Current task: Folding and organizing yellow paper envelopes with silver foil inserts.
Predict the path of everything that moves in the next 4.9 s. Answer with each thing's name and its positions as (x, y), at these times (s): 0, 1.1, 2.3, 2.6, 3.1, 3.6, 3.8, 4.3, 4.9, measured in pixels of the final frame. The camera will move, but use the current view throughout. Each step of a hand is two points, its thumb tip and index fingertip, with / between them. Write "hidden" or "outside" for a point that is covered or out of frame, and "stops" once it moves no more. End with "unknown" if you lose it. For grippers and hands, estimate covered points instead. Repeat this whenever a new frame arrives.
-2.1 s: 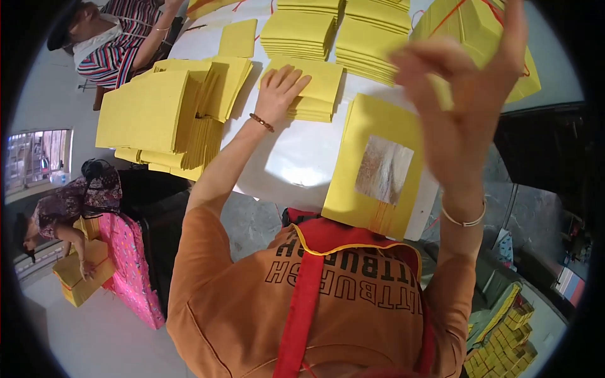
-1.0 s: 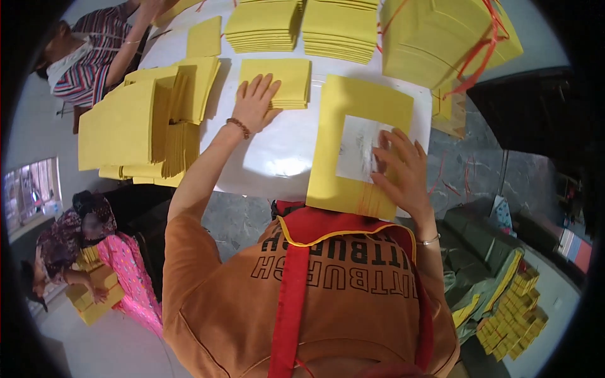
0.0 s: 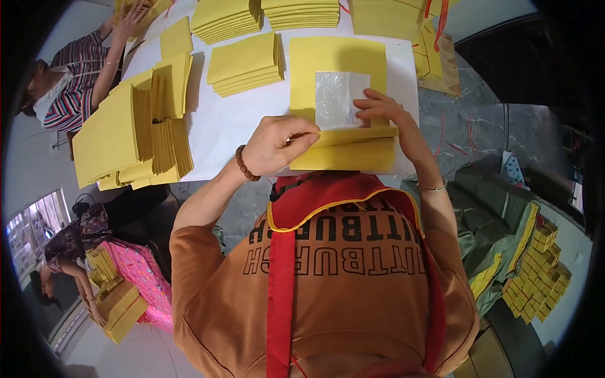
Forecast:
yellow paper sheets with silver foil: (340, 106) (340, 106) (341, 94) (341, 94) (339, 90) (339, 94) (340, 95) (337, 94) (305, 55)
left hand: (315, 139)/(314, 135) (305, 140)/(315, 121) (308, 97)/(307, 94) (307, 95)/(304, 98) (299, 88)/(290, 85) (347, 121)/(354, 84) (344, 123)/(352, 85) (339, 124)/(353, 95) (290, 74)/(306, 45)
right hand: (393, 108)/(364, 116) (372, 123)/(362, 104) (370, 111)/(374, 87) (370, 108)/(375, 84) (369, 104)/(374, 83) (363, 119)/(376, 88) (348, 151)/(356, 113) (361, 131)/(358, 107) (379, 111)/(373, 86)

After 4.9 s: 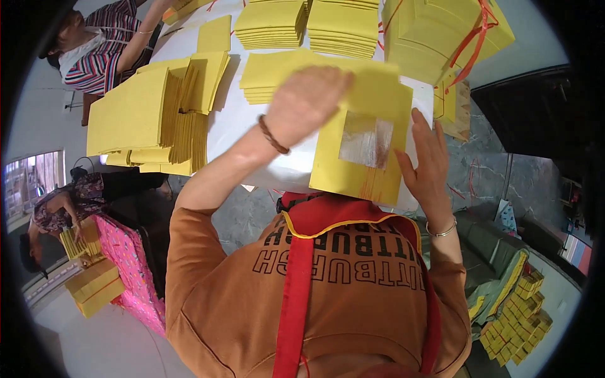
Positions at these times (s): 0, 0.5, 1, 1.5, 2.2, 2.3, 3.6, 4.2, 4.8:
yellow paper sheets with silver foil: (348, 87) (277, 69) (282, 76) (277, 68) stops
left hand: (325, 99)/(346, 76) (268, 82)/(279, 67) (273, 100)/(287, 76) (281, 100)/(292, 70) (339, 173)/(339, 169) (338, 170)/(339, 166) (332, 185)/(355, 145) (328, 144)/(337, 136) (327, 145)/(326, 138)
right hand: (398, 149)/(398, 126) (384, 158)/(381, 141) (383, 158)/(381, 143) (386, 165)/(386, 145) (398, 156)/(378, 149) (399, 155)/(378, 149) (386, 164)/(379, 149) stops

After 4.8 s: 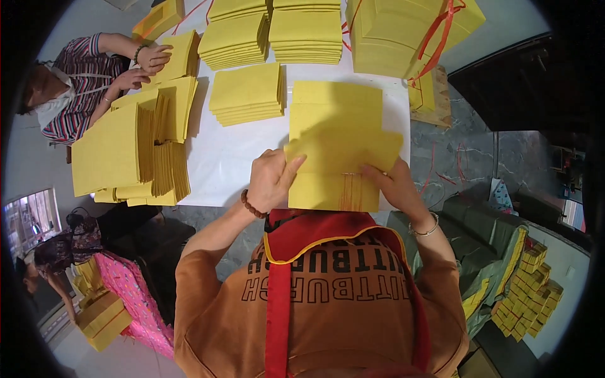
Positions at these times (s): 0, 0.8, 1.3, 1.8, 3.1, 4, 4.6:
yellow paper sheets with silver foil: (342, 153) (337, 136) (337, 137) (336, 131) (320, 102) (246, 92) (239, 83)
left hand: (302, 162)/(300, 154) (303, 139)/(292, 118) (353, 158)/(361, 124) (315, 128)/(329, 99) (306, 127)/(321, 100) (250, 121)/(255, 91) (253, 118)/(249, 79)
right hand: (364, 173)/(358, 155) (364, 155)/(367, 129) (364, 153)/(370, 127) (320, 166)/(326, 126) (426, 131)/(426, 115) (411, 125)/(408, 114) (414, 134)/(413, 125)

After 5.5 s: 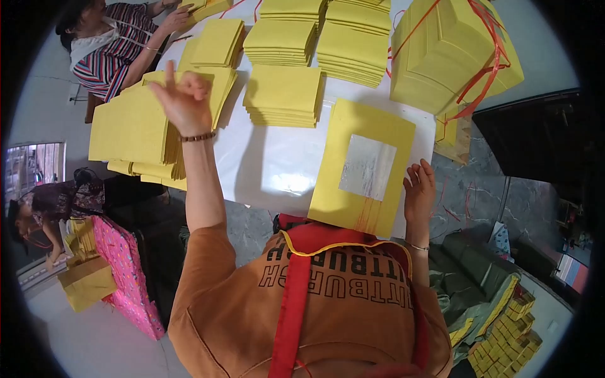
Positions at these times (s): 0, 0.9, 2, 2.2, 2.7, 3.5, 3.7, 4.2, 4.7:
left hand: (154, 83)/(182, 60) (163, 86)/(189, 62) (320, 188)/(327, 171) (330, 213)/(344, 183) (343, 220)/(355, 186) (346, 192)/(345, 190) (343, 190)/(343, 193) (343, 183)/(346, 186) (333, 190)/(345, 175)
right hand: (421, 169)/(421, 160) (412, 169)/(410, 162) (371, 190)/(379, 164) (349, 203)/(347, 177) unknown

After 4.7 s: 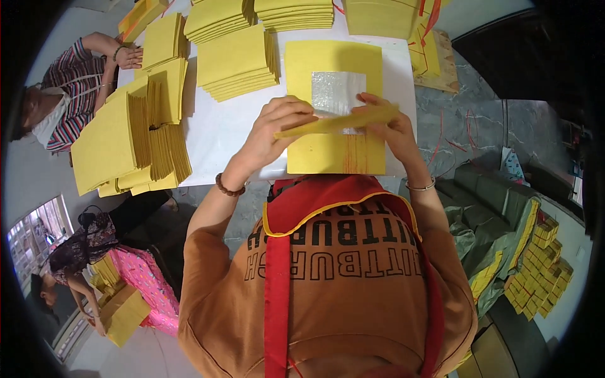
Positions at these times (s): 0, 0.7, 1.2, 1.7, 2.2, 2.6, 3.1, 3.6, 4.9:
yellow paper sheets with silver foil: (336, 110) (336, 125) (335, 102) (334, 100) (335, 99) (334, 100) (332, 100) (340, 89) (230, 58)
left hand: (306, 136)/(314, 117) (307, 143)/(306, 131) (308, 105)/(309, 95) (304, 102)/(286, 77) (352, 129)/(358, 92) (336, 127)/(348, 96) (325, 135)/(325, 92) (308, 101)/(325, 75) (240, 86)/(250, 52)
right hand: (369, 124)/(360, 102) (364, 156)/(351, 135) (369, 121)/(371, 92) (366, 115)/(372, 92) (368, 114)/(374, 90) (326, 151)/(328, 113) (327, 149)/(331, 105) (410, 101)/(406, 86) (393, 105)/(389, 91)

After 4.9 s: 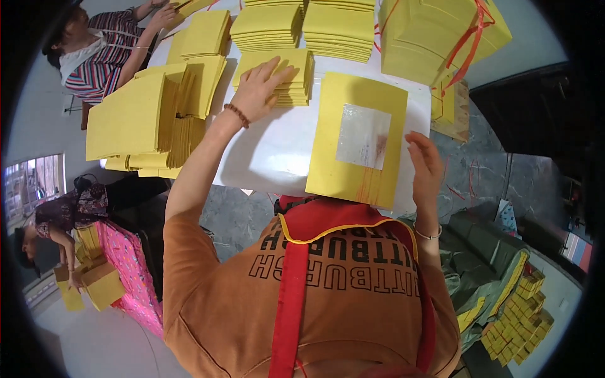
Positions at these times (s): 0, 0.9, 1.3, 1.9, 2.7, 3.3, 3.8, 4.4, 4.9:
yellow paper sheets with silver foil: (359, 138) (361, 136) (359, 139) (358, 139) (356, 159) (357, 138) (357, 137) (356, 138) (361, 133)
left hand: (273, 97)/(291, 67) (337, 177)/(338, 170) (333, 156)/(333, 160) (331, 147)/(331, 152) (317, 180)/(331, 170) (329, 139)/(329, 139) (330, 138)/(318, 107) (361, 165)/(376, 132) (355, 166)/(372, 131)
right hand: (412, 146)/(410, 134) (384, 152)/(374, 144) (403, 139)/(376, 137) (404, 142)/(381, 133) (377, 193)/(368, 177) (385, 155)/(389, 134) (383, 153)/(388, 133) (381, 156)/(394, 130) (355, 192)/(360, 154)

